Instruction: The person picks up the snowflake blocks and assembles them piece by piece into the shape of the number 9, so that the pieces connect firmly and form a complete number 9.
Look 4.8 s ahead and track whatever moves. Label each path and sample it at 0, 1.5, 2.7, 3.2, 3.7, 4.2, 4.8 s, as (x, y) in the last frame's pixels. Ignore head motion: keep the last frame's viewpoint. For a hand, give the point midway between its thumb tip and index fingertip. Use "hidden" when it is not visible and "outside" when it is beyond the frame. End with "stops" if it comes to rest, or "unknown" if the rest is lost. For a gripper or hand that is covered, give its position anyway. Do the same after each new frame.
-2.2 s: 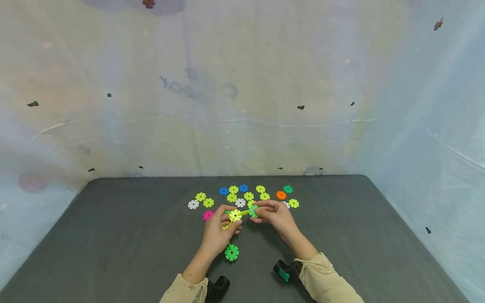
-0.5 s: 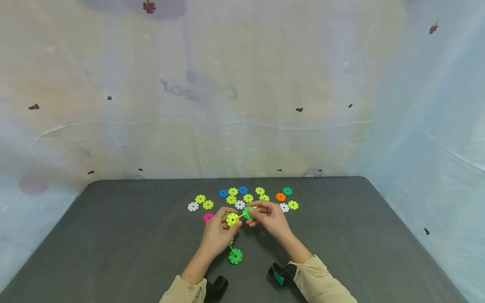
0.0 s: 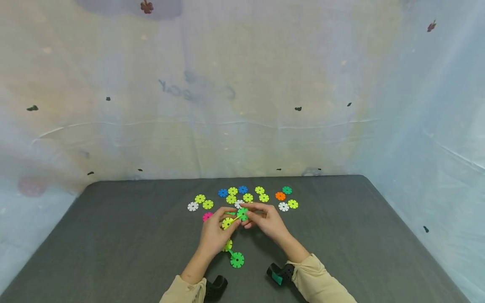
green snowflake block: (242, 215) (238, 213) (239, 207) (239, 206) (240, 207) (240, 204) (235, 202)
left hand: (236, 217) (234, 214) (235, 209) (235, 208) (235, 208) (236, 206) (231, 203)

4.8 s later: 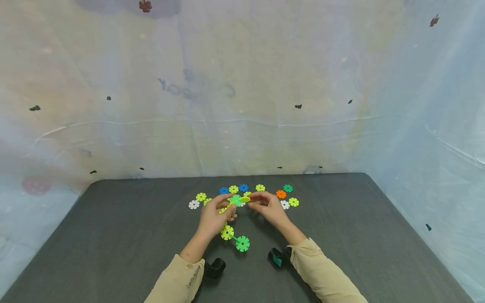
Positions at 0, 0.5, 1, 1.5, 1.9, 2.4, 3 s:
white snowflake block: (242, 205) (242, 205) (241, 206) (247, 213) (253, 206) stops

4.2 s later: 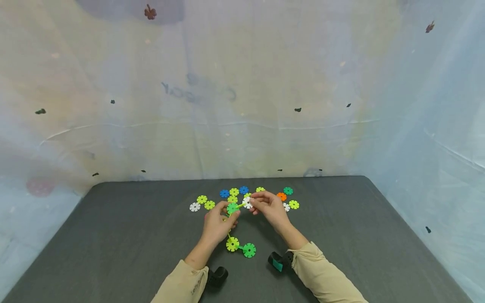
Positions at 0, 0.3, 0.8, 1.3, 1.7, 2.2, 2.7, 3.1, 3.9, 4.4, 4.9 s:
green snowflake block: (233, 209) (230, 211) (227, 216) (224, 216) stops
yellow snowflake block: (240, 205) (238, 207) (235, 211) (232, 212) stops
white snowflake block: (248, 203) (246, 203) (242, 206) (239, 207) stops
yellow snowflake block: hidden hidden hidden hidden hidden (265, 198) (265, 199) (264, 203) (259, 208) (255, 204) (254, 205)
right hand: (247, 199) (245, 201) (242, 203) (248, 200) (258, 196) (260, 199) (259, 201) (259, 204) (256, 205) (252, 203) (252, 204)

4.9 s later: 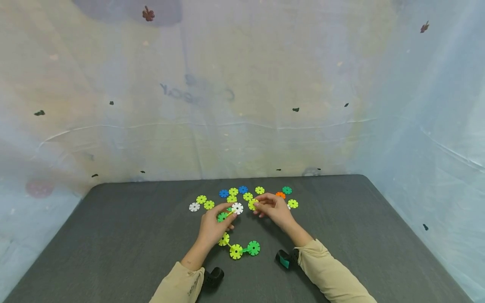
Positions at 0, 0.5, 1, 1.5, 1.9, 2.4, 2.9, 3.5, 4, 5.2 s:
yellow snowflake block: (253, 205) (249, 207) (247, 208) (245, 211) (245, 211) (244, 211) (246, 212) (245, 211) stops
right hand: (251, 203) (247, 207) (245, 210) (244, 211) (244, 211) (242, 212) (243, 212) (242, 211) (242, 213) (261, 205)

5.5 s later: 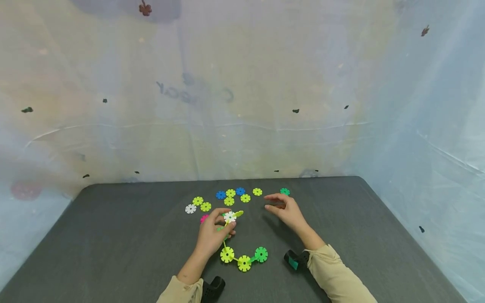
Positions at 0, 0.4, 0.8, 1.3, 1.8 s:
orange snowflake block: (279, 197) (279, 197) (278, 199) (277, 205) (264, 207)

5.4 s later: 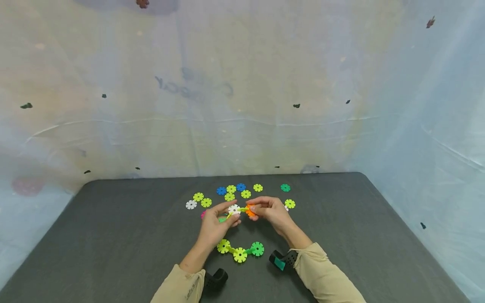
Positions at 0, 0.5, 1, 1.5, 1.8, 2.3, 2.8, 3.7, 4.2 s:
left hand: (235, 210) (229, 209) (219, 230) (222, 225) (222, 228) (221, 229) (222, 229) (225, 224) (227, 224)

